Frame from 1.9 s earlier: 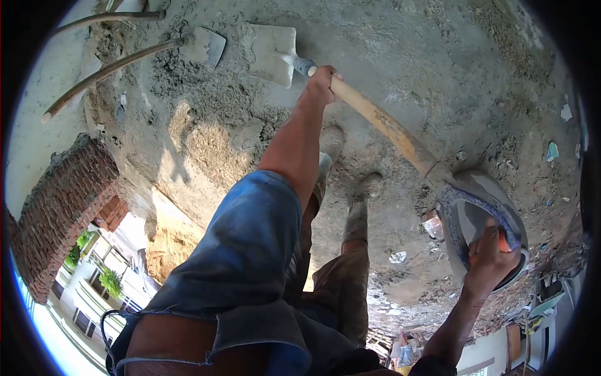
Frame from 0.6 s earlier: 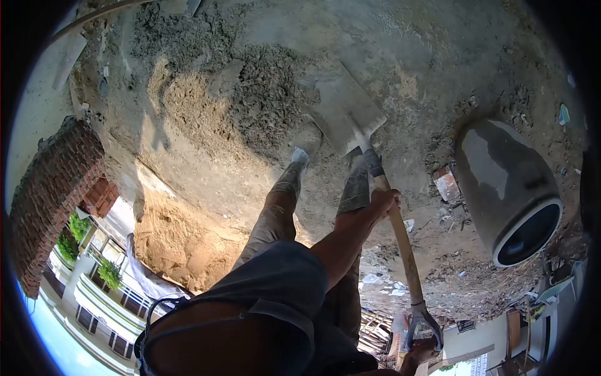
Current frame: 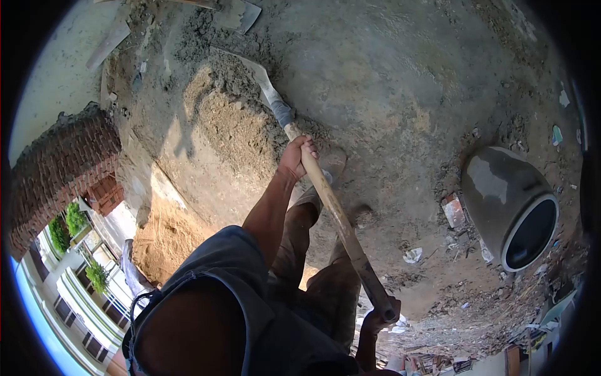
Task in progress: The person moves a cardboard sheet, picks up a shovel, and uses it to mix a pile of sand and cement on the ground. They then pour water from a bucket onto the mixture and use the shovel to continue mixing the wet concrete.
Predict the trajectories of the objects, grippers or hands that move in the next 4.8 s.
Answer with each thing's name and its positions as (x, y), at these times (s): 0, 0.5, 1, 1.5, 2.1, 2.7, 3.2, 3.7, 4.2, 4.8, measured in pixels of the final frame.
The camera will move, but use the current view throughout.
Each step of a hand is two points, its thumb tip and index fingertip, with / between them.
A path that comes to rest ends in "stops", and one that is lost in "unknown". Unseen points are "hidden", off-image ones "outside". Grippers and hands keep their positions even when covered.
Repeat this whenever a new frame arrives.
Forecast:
shovel with wooden shaft and orange D-grip: (316, 175) (342, 229) (352, 293) (320, 251) (277, 257) (299, 299) (261, 253) (186, 269) (202, 335) outside
left hand: (308, 134)/(306, 138) (345, 196)/(343, 199) (359, 276)/(357, 275) (322, 228)/(322, 229) (277, 228)/(275, 228) (308, 284)/(305, 284) (265, 231)/(265, 232) (196, 218)/(195, 228) (239, 276)/(238, 279) (202, 203)/(212, 191)
right hand: (381, 297)/(381, 301) (370, 320)/(370, 322) (356, 369)/(350, 370) (343, 334)/(338, 336) (300, 325)/(301, 326) (297, 363)/(290, 362) (288, 327)/(281, 330) (216, 351)/(217, 356) outside outside

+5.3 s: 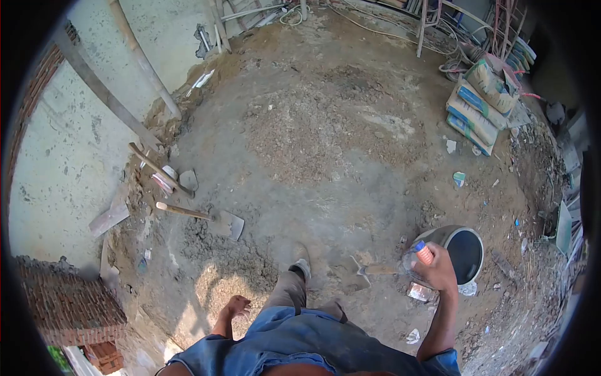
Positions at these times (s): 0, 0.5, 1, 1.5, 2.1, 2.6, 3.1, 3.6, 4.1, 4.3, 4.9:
shovel with wooden shaft and orange D-grip: (384, 269) (344, 183) (271, 100) (198, 57) (177, 71) (169, 51) (161, 50) (148, 39) (140, 44) (141, 62) (134, 85)
left hand: (248, 297)/(248, 298) (224, 201)/(226, 202) (204, 205)/(206, 206) (199, 173)/(201, 175) (177, 152)/(178, 155) (150, 67)/(153, 68) (130, 27)/(135, 21) (152, 53)/(155, 48) (152, 55)/(154, 58) (134, 70)/(137, 71) (121, 92)/(124, 92)
right hand: (416, 262)/(423, 252) (384, 187)/(386, 177) (295, 110)/(297, 106) (227, 53)/(229, 47) (200, 68)/(198, 66) (183, 48)/(183, 48) (174, 49)/(174, 49) (157, 46)/(156, 47) (143, 48)/(142, 48) (147, 41)/(145, 40) (199, 69)/(202, 70)

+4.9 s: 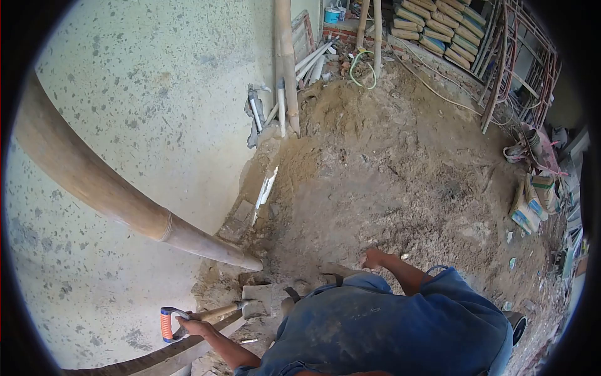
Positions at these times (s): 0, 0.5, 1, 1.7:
shovel with wooden shaft and orange D-grip: (217, 313) (206, 314) (203, 310) (205, 297)
left hand: (175, 315)/(182, 311) (166, 313)/(173, 310) (161, 309)/(168, 307) (268, 301)/(271, 305)
right hand: (363, 264)/(364, 261) (354, 261)/(355, 261) (353, 256)/(353, 254) (376, 224)/(375, 225)

